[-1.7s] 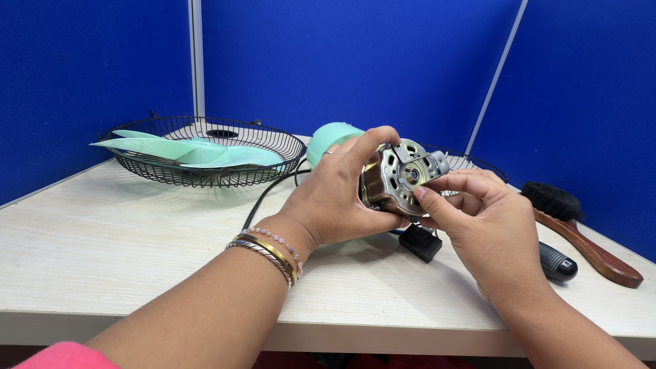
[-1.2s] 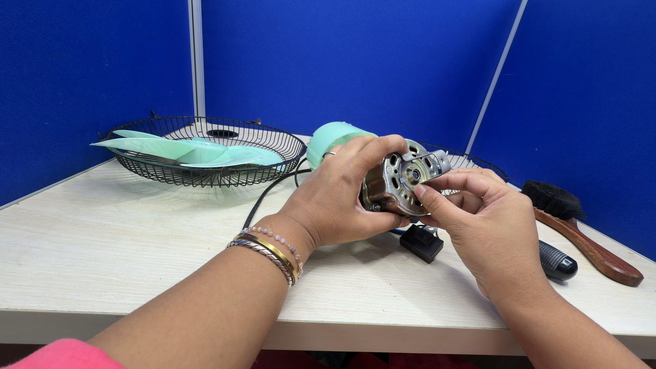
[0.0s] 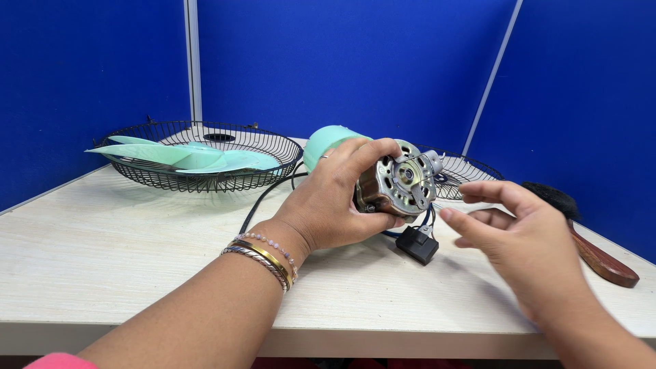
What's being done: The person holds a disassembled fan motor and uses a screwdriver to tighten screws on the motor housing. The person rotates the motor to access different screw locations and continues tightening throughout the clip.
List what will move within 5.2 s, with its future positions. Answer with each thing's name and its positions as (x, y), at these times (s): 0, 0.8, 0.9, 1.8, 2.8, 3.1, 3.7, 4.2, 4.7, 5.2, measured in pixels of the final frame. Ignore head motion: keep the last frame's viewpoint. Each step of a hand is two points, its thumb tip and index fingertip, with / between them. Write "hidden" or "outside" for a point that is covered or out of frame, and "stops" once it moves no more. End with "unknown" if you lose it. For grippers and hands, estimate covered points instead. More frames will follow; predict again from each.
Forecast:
right hand: (446, 213)/(456, 193) (424, 206)/(427, 176) (423, 205)/(425, 179) (423, 208)/(420, 187) stops

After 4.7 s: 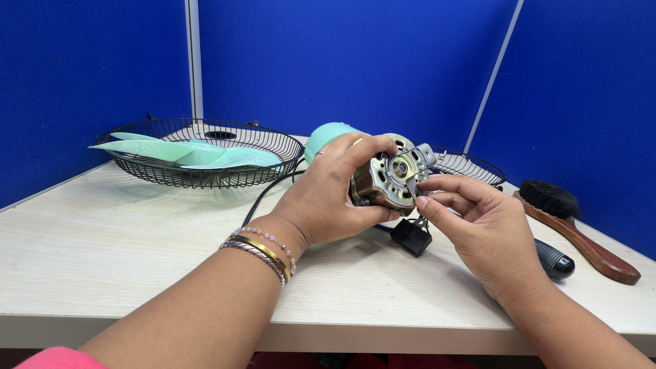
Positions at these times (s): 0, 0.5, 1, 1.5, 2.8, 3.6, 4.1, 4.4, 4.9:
right hand: (423, 206)/(419, 187) (424, 206)/(419, 188) (429, 228)/(425, 213) (439, 210)/(433, 207) (423, 210)/(425, 193) (448, 194)/(438, 169) (426, 206)/(422, 193) stops

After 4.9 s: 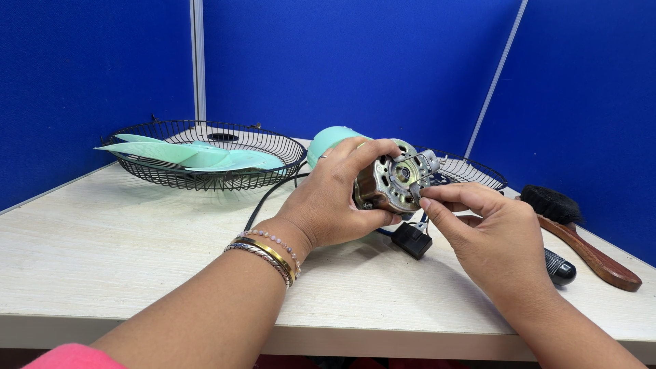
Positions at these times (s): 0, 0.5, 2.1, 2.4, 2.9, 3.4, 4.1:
metal fan motor with bracket: (395, 178) (394, 178) (393, 175) (390, 173) (392, 176) (389, 172) (374, 160)
black-handled screwdriver: (556, 268) (556, 268) (502, 242) (528, 220) (551, 219) (575, 218) (565, 179)
small screw: (420, 197) (420, 197) (419, 195) (417, 192) (417, 191) (417, 191) (403, 176)
left hand: (399, 224)/(398, 155) (399, 224)/(398, 152) (398, 218)/(396, 151) (397, 216)/(394, 151) (393, 220)/(395, 153) (396, 214)/(390, 148) (386, 202)/(374, 139)
right hand: (425, 208)/(423, 198) (423, 205)/(425, 200) (507, 267)/(530, 251) (551, 239)/(558, 229) unknown

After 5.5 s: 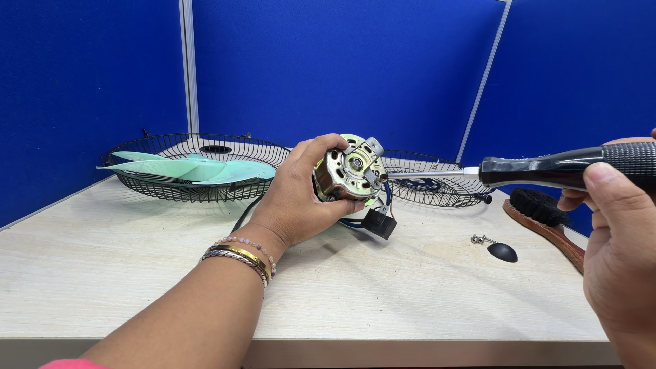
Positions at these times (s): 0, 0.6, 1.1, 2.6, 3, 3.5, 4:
black-handled screwdriver: (528, 171) (524, 172) (524, 177) (518, 190) (520, 189) (523, 185) (523, 181)
right hand: (591, 172)/(585, 173) (595, 175)/(617, 144) (588, 182)/(616, 151) (582, 189)/(598, 181) (585, 186)/(598, 181) (586, 183)/(605, 173) (589, 177)/(608, 165)

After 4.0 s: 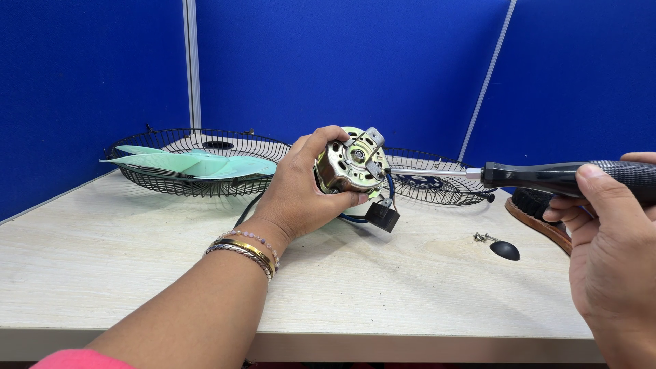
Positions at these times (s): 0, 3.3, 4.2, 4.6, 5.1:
black-handled screwdriver: (526, 176) hidden (522, 151) (519, 149) (507, 150)

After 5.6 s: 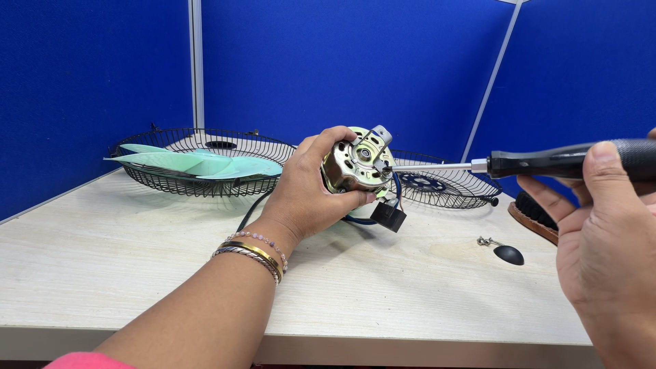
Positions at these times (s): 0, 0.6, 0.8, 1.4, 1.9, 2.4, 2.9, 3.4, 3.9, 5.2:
metal fan motor with bracket: (359, 161) (357, 158) (356, 159) (354, 158) (356, 159) (367, 164) (371, 170) (368, 160) (363, 161) (360, 165)
black-handled screwdriver: (527, 164) (503, 195) (496, 199) (493, 199) (549, 196) (481, 229) (441, 239) (457, 248) stops
left hand: (377, 200)/(359, 139) (376, 197)/(357, 137) (377, 197)/(358, 137) (376, 197)/(357, 138) (378, 196)/(358, 135) (382, 204)/(366, 140) (380, 212)/(370, 147) (376, 201)/(362, 133) (374, 200)/(358, 135) (376, 206)/(358, 140)
right hand: (598, 144)/(604, 148) (564, 187)/(549, 197) (554, 196)/(530, 204) (549, 200)/(528, 209) (613, 190)/(633, 193) (486, 243)/(514, 227) (434, 253)/(439, 241) (282, 269)/(282, 268) (363, 257)/(350, 247) (396, 175)/(390, 174)

